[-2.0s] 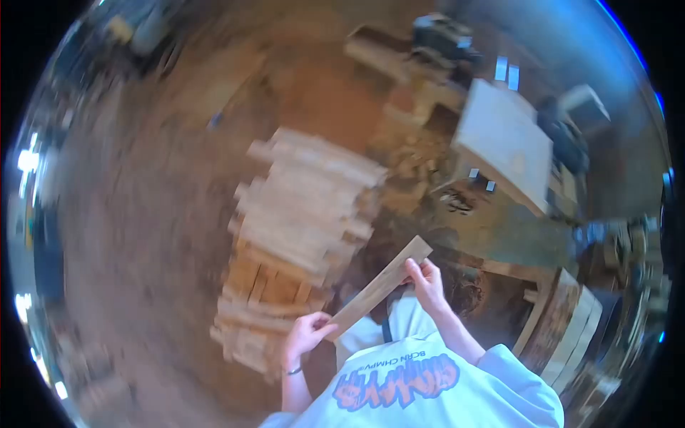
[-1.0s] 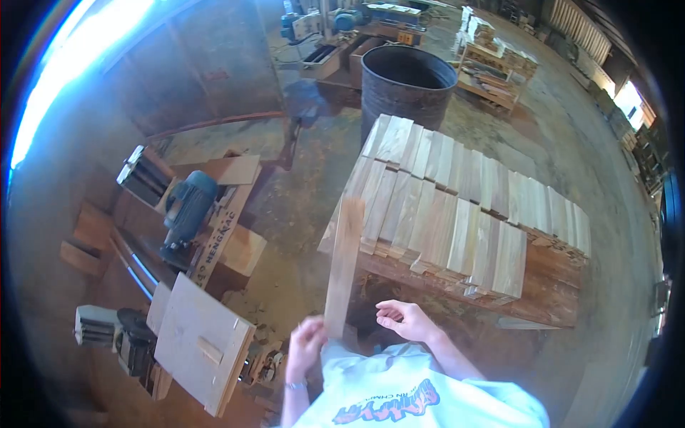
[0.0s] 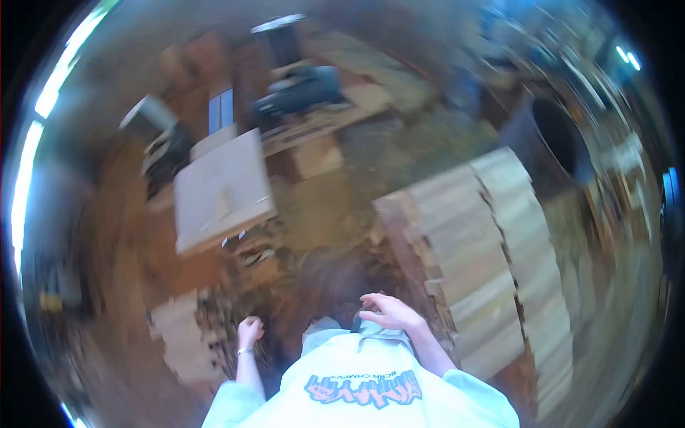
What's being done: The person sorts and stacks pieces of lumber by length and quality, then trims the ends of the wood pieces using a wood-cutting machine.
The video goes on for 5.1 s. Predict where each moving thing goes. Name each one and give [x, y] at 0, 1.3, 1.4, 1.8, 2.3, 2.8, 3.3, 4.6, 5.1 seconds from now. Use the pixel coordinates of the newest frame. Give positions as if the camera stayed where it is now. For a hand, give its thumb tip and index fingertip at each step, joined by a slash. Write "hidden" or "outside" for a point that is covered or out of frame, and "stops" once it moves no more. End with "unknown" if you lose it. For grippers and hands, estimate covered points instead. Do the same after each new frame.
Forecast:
wooden slat with a dark knot: hidden [215, 386] [215, 386] [214, 388] [197, 378] [200, 382] [199, 390] [197, 387] [194, 374]
left hand: [262, 324]/[263, 324] [246, 390]/[248, 390] [236, 387]/[240, 387] [221, 386]/[225, 387] [210, 382]/[209, 384] [206, 385]/[213, 380] [191, 401]/[191, 392] [206, 390]/[212, 388] [199, 376]/[207, 372]
right hand: [362, 315]/[364, 299] [208, 375]/[211, 369] [210, 365]/[213, 359] [209, 357]/[213, 352] [208, 357]/[213, 352] [210, 379]/[215, 374] [219, 366]/[212, 365] [211, 367]/[213, 363] [207, 364]/[214, 367]

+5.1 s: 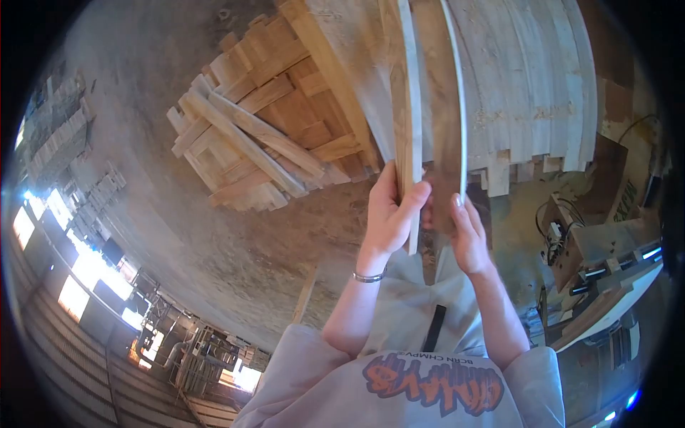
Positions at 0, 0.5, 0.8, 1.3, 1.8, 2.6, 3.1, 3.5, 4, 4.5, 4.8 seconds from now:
wooden slat with a dark knot: [405, 102] [445, 115] [450, 110] [462, 74] [456, 75] stops
pale wooden slat: [445, 96] [448, 127] [430, 107] [442, 91] hidden hidden hidden hidden hidden hidden hidden
wooden slat with a dark tapered edge: [334, 80] [334, 80] [334, 84] [304, 107] [434, 225] outside outside outside outside hidden hidden
left hand: [420, 184]/[421, 174] [354, 136]/[341, 130] [370, 140]/[353, 130] [338, 148]/[323, 133] [375, 241]/[367, 208] outside outside [457, 416]/[466, 411] [426, 385]/[434, 377] [419, 362]/[426, 352] [392, 348]/[395, 336]
right hand: [453, 193]/[435, 187] [454, 198]/[427, 195] [437, 196]/[432, 186] [467, 146]/[452, 147] [471, 202]/[451, 164] [527, 390]/[517, 370] [423, 404]/[428, 387] outside/[463, 427] outside [445, 395]/[447, 380] [449, 371]/[451, 358]

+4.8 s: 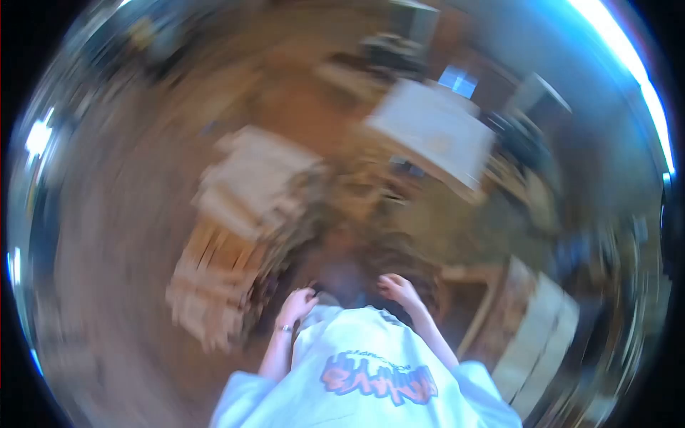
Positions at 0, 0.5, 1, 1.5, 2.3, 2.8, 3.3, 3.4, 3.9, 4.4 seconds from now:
wooden slat with a dark knot: [252, 198] [252, 198] [252, 198] [247, 184] hidden hidden hidden hidden hidden hidden
wooden slat with blue stain: hidden [238, 234] [238, 234] [239, 237] [236, 225] [243, 220] [236, 220] stops
left hand: [317, 301]/[314, 295] [269, 292]/[267, 292] [250, 248]/[249, 257] [238, 234]/[242, 242] [240, 231]/[238, 238] [244, 225]/[245, 228] [240, 226]/[239, 229] [246, 225]/[241, 228] [253, 224]/[244, 226] [244, 229]/[243, 233]
right hand: [382, 279]/[380, 278] [318, 262]/[321, 260] [268, 215]/[272, 209] [259, 201]/[258, 186] [248, 213]/[250, 225] [256, 211]/[259, 223] [253, 207]/[256, 220] [255, 211]/[259, 222] [250, 217]/[258, 222] [253, 210]/[257, 225]

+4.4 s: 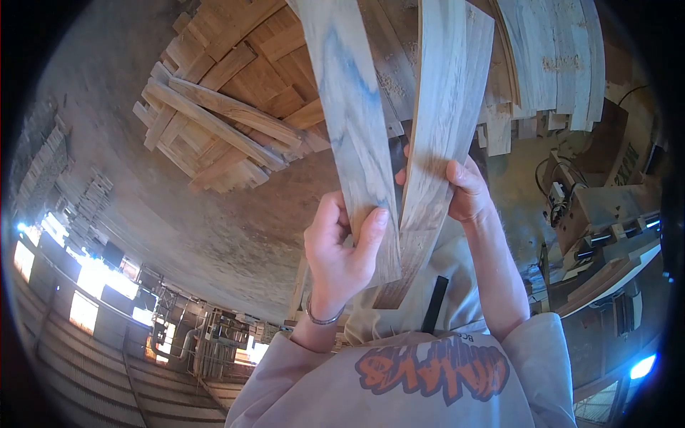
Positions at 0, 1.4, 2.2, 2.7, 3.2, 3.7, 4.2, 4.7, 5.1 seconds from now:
wooden slat with blue stain: [353, 118] [376, 120] [306, 114] [349, 146] [360, 130] [355, 105] [340, 113] [329, 99] [342, 4]
bunch of wooden slats: [441, 128] [431, 137] [383, 116] [417, 144] [428, 142] [424, 106] [423, 116] [398, 101] outside
short wooden slat: [471, 102] [455, 122] [442, 123] hidden hidden hidden [459, 125] [446, 106] [579, 48]
left hand: [382, 213]/[367, 204] [401, 241]/[377, 207] [383, 239]/[341, 207] [368, 224]/[361, 202] [365, 215]/[370, 206] [403, 214]/[381, 190] [401, 220]/[371, 191] [406, 213]/[370, 183] [399, 114]/[349, 87]
right hand: [455, 168]/[407, 135] [453, 159]/[425, 146] [448, 145]/[408, 147] [418, 173]/[410, 146] [416, 200]/[401, 152] [412, 198]/[397, 151] [449, 137]/[423, 139] [457, 124]/[422, 129] [549, 93]/[557, 84]

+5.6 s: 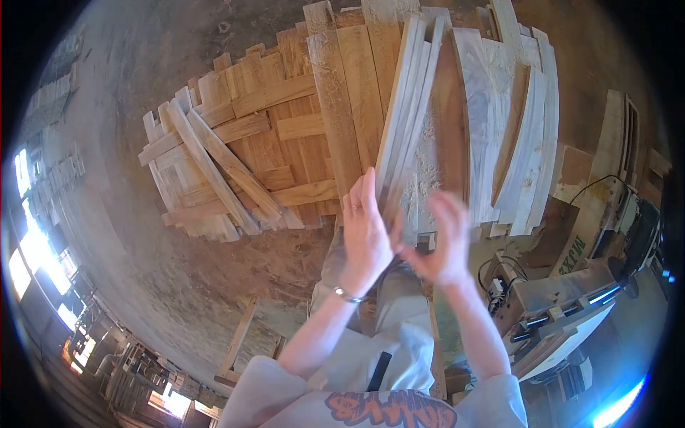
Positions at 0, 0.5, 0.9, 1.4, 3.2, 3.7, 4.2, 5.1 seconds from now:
wooden slat with blue stain: [398, 112] [392, 137] [393, 135] [396, 113] hidden hidden hidden hidden
bunch of wooden slats: [415, 112] [407, 137] [407, 137] [412, 112] [433, 113] [437, 118] [433, 118] [431, 122]
whitish wooden slat: [337, 123] [337, 123] [337, 123] [337, 123] [318, 154] [409, 129] [417, 130] [416, 134]
yellowish wooden slat: hidden hidden hidden hidden hidden [339, 145] [337, 133] [308, 164]
left hand: [395, 214]/[371, 171] [370, 249]/[368, 197] [370, 235]/[374, 193] [376, 222]/[381, 188] [323, 233]/[338, 263] [408, 224]/[403, 204] [346, 174]/[336, 165] [311, 207]/[344, 200]
right hand: [410, 237]/[441, 194] [375, 247]/[391, 207] [389, 224]/[403, 180] [397, 218]/[417, 161] [414, 198]/[447, 161] [419, 186]/[451, 160] [407, 187]/[449, 160] [410, 186]/[449, 160]

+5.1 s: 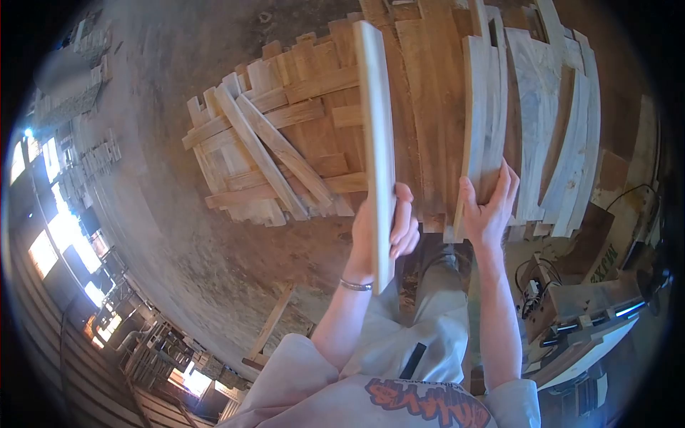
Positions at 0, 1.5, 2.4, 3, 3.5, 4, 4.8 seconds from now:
bunch of wooden slats: [487, 118] [484, 118] [489, 132] [482, 126] [482, 126] [480, 125] [479, 131]
yellowish wooden slat: [378, 150] [366, 131] [459, 117] [463, 120] [461, 121] hidden hidden
pale wooden slat: hidden hidden [395, 94] [395, 94] [388, 113] [384, 122] [454, 128]
left hand: [378, 193]/[409, 188] [372, 203]/[406, 217] [452, 161]/[442, 155] [392, 157]/[374, 137] [383, 167]/[388, 161] [387, 196]/[409, 213] [429, 201]/[417, 171]
right hand: [466, 179]/[503, 156] [462, 180]/[503, 156] [468, 178]/[506, 157] [456, 185]/[505, 157] [457, 184]/[504, 157] [459, 182]/[503, 157] [450, 189]/[507, 157]

